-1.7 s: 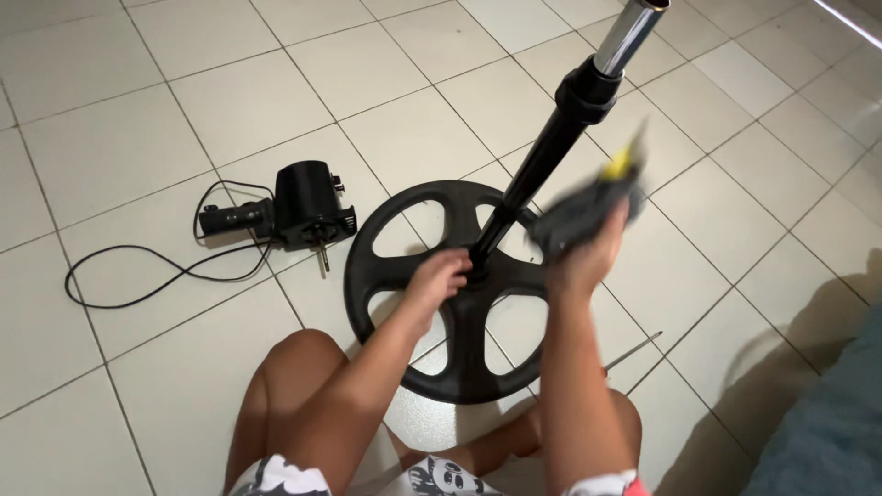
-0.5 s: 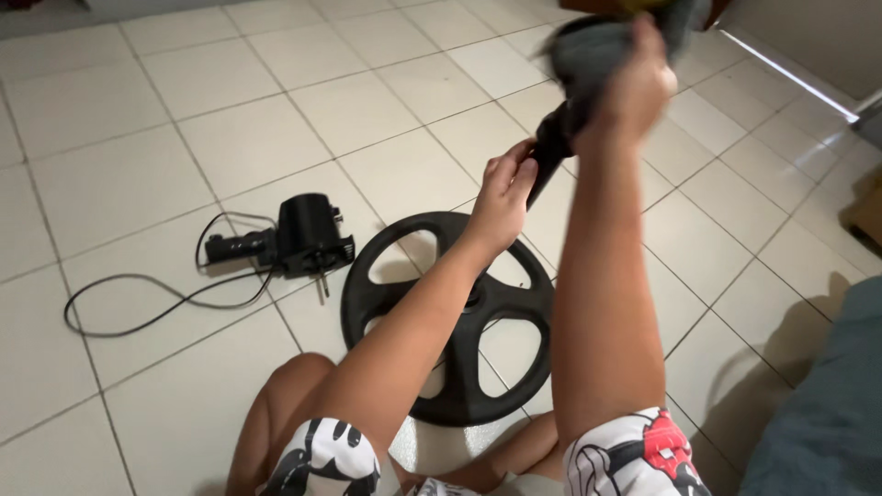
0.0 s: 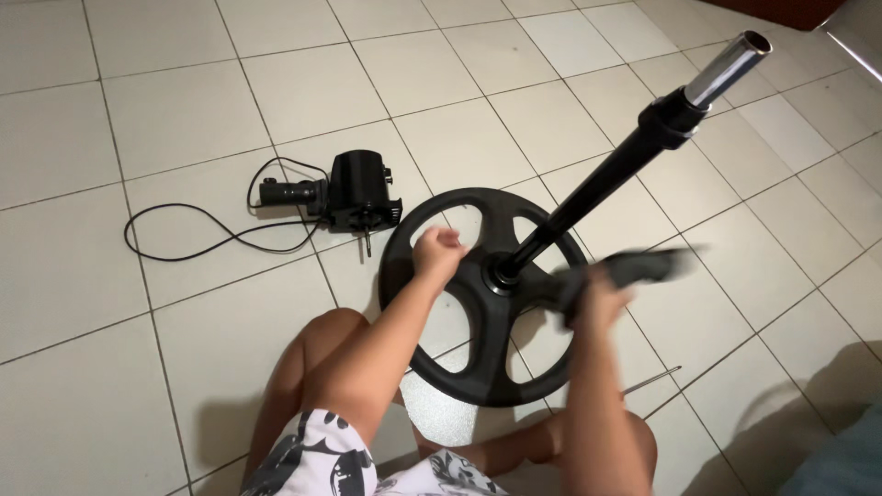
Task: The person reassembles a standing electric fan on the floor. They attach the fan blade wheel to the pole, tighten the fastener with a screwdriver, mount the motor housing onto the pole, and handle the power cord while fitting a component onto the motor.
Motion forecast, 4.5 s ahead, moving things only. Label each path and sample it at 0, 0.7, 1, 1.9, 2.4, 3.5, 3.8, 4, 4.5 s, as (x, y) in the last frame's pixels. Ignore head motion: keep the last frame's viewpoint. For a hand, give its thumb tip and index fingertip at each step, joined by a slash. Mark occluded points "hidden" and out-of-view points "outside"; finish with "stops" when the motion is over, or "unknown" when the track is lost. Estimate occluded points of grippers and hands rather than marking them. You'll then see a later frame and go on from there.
dark gray cloth with yellow patch: (620, 273) (535, 339) stops
black fan motor housing with power cord: (357, 192) (357, 192) (359, 191) (338, 179) (413, 101) (555, 151) (540, 152) (535, 154) (532, 162)
left hand: (469, 244)/(458, 232) (324, 205)/(317, 175) (312, 211)/(306, 172) (350, 239)/(334, 233) (433, 210)/(414, 193) (532, 273)/(523, 246) (525, 275)/(517, 249) (524, 278)/(516, 251) (524, 275)/(506, 249)
right hand: (600, 256)/(622, 271) (392, 213)/(416, 201) (351, 192)/(398, 182) (381, 231)/(393, 221) (422, 160)/(484, 132) (640, 250)/(622, 186) (589, 235)/(601, 185) (576, 228)/(595, 184) (547, 233)/(576, 194)

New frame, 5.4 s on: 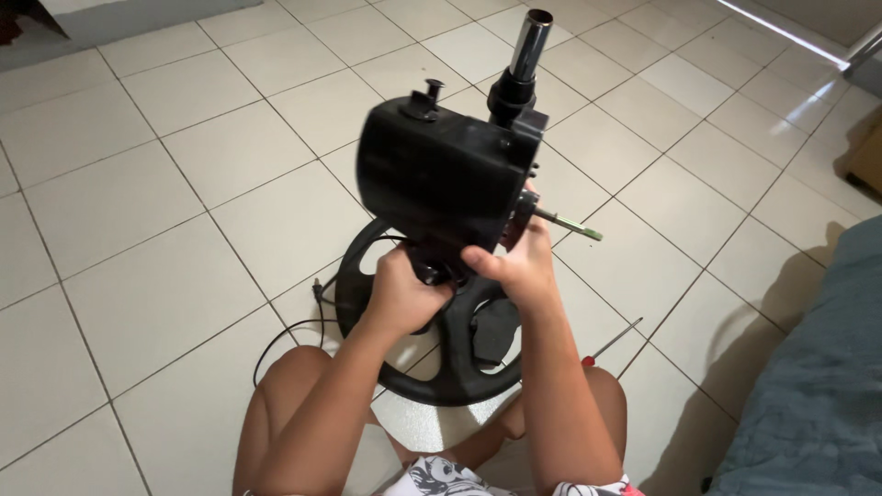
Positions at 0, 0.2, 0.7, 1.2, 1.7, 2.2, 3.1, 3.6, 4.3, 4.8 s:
black fan motor housing with power cord: (444, 175) (469, 177) (537, 155) (558, 149) (531, 145) (576, 117) outside outside outside outside
left hand: (453, 281)/(444, 252) (465, 281)/(455, 250) (484, 264)/(431, 186) (503, 266)/(479, 253) (496, 264)/(482, 258) (524, 256)/(508, 248) (504, 7)/(526, 3) (523, 87)/(518, 53) (534, 185)/(553, 156) (436, 30)/outside
right hand: (467, 256)/(493, 179) (487, 256)/(498, 195) (548, 235)/(566, 183) (575, 243)/(568, 169) (552, 238)/(561, 168) (591, 235)/(607, 142) outside outside unknown

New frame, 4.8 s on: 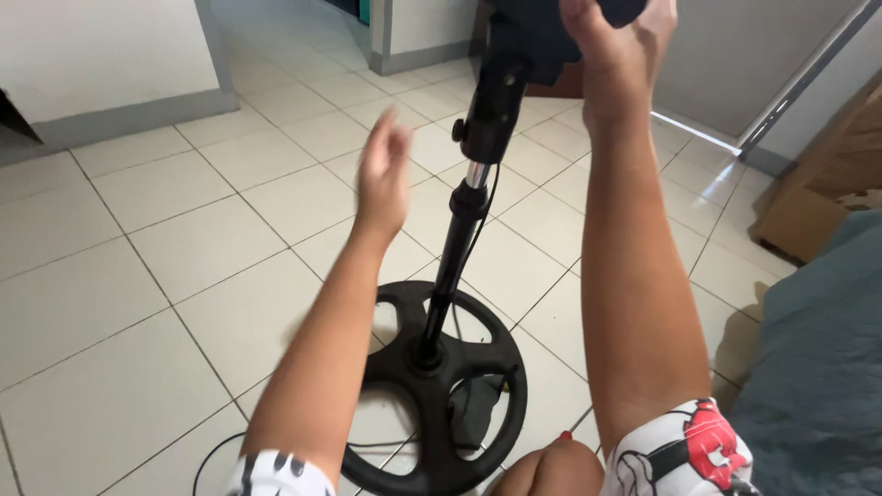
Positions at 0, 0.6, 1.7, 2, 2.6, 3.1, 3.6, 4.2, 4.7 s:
black fan motor housing with power cord: (537, 21) outside outside outside outside outside outside outside outside
left hand: (408, 151)/(398, 125) (523, 68)/(497, 68) (517, 79)/(493, 88) (503, 78)/(486, 82) (496, 78)/(490, 77) (459, 81)/(472, 69) (457, 141)/(456, 114) (483, 177)/(490, 172) (491, 175)/(490, 175)
right hand: outside (497, 141)/(479, 131) (488, 145)/(483, 124) (482, 144)/(481, 123) (471, 147)/(485, 117) (479, 121)/(477, 104) (487, 120)/(482, 111) (489, 116)/(502, 88) (488, 85)/(512, 64)

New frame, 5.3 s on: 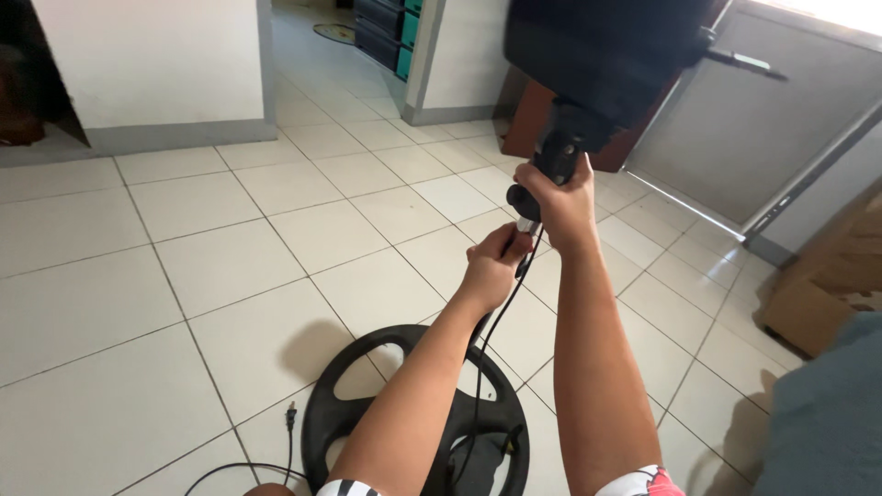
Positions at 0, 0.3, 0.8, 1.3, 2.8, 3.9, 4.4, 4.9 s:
black fan motor housing with power cord: (604, 52) (576, 55) (612, 69) (615, 77) (652, 95) (617, 92) (644, 119) (578, 316)
left hand: (529, 236)/(528, 242) (527, 236)/(528, 238) (526, 237)/(527, 240) (522, 234)/(524, 240) (513, 249)/(515, 235) (514, 251)/(513, 234) (502, 257)/(498, 235) (557, 378)/(575, 355)
right hand: (520, 170)/(540, 152) (520, 176)/(536, 152) (524, 184)/(541, 165) (520, 181)/(545, 164) (526, 182)/(554, 166) (522, 181)/(550, 167) (569, 178)/(579, 174) (591, 339)/(561, 351)

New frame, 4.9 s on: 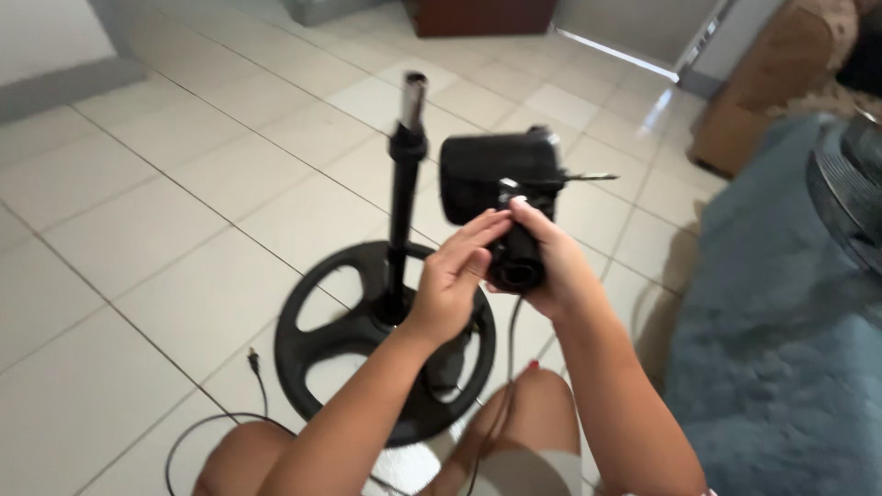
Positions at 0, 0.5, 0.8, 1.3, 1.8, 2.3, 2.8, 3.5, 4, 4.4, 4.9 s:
black fan motor housing with power cord: (499, 179) (463, 297) (453, 309) (446, 334) (444, 334) (463, 333) (463, 329) stops
left hand: (486, 248)/(502, 221) (448, 313)/(452, 298) (436, 320)/(439, 304) (432, 342)/(440, 305) (462, 348)/(437, 302) (463, 338)/(452, 302) (460, 339)/(454, 302) (455, 334)/(452, 302) (447, 318)/(453, 313) (450, 318)/(453, 306) (445, 310)/(447, 314)
right hand: (518, 201)/(492, 222) (461, 281)/(454, 308) (449, 286)/(440, 315) (449, 295)/(454, 347) (456, 286)/(465, 349) (455, 347)/(463, 325) (450, 342)/(457, 323) (448, 346)/(457, 326) (451, 347)/(461, 328) (453, 344)/(464, 326) (454, 340)/(462, 321)

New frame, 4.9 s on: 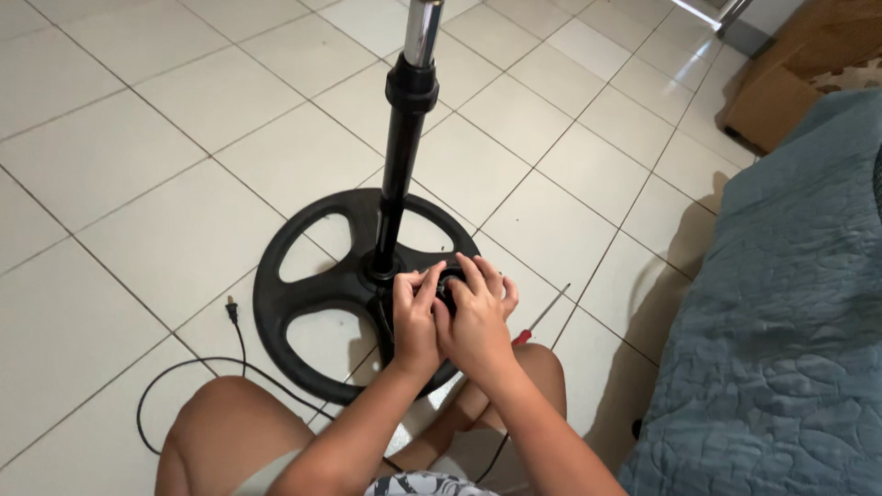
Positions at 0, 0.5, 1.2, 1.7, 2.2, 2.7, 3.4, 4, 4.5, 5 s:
black fan motor housing with power cord: (446, 289) (447, 293) (439, 302) stops
left hand: (432, 273)/(435, 276) (442, 299)/(444, 268) (433, 319)/(433, 273) (431, 310)/(436, 294) (428, 306)/(434, 287) (435, 300)/(441, 285) (427, 303)/(437, 288) (429, 300)/(437, 287) (433, 297)/(439, 287) (426, 293)/(433, 285)
right hand: (439, 305)/(449, 285) (439, 310)/(450, 290) (435, 318)/(446, 302) (440, 325)/(452, 305) (440, 323)/(455, 305) (439, 323)/(456, 304) (434, 323)/(451, 305) (435, 322)/(451, 303) (437, 322)/(452, 304) (433, 317)/(449, 296)

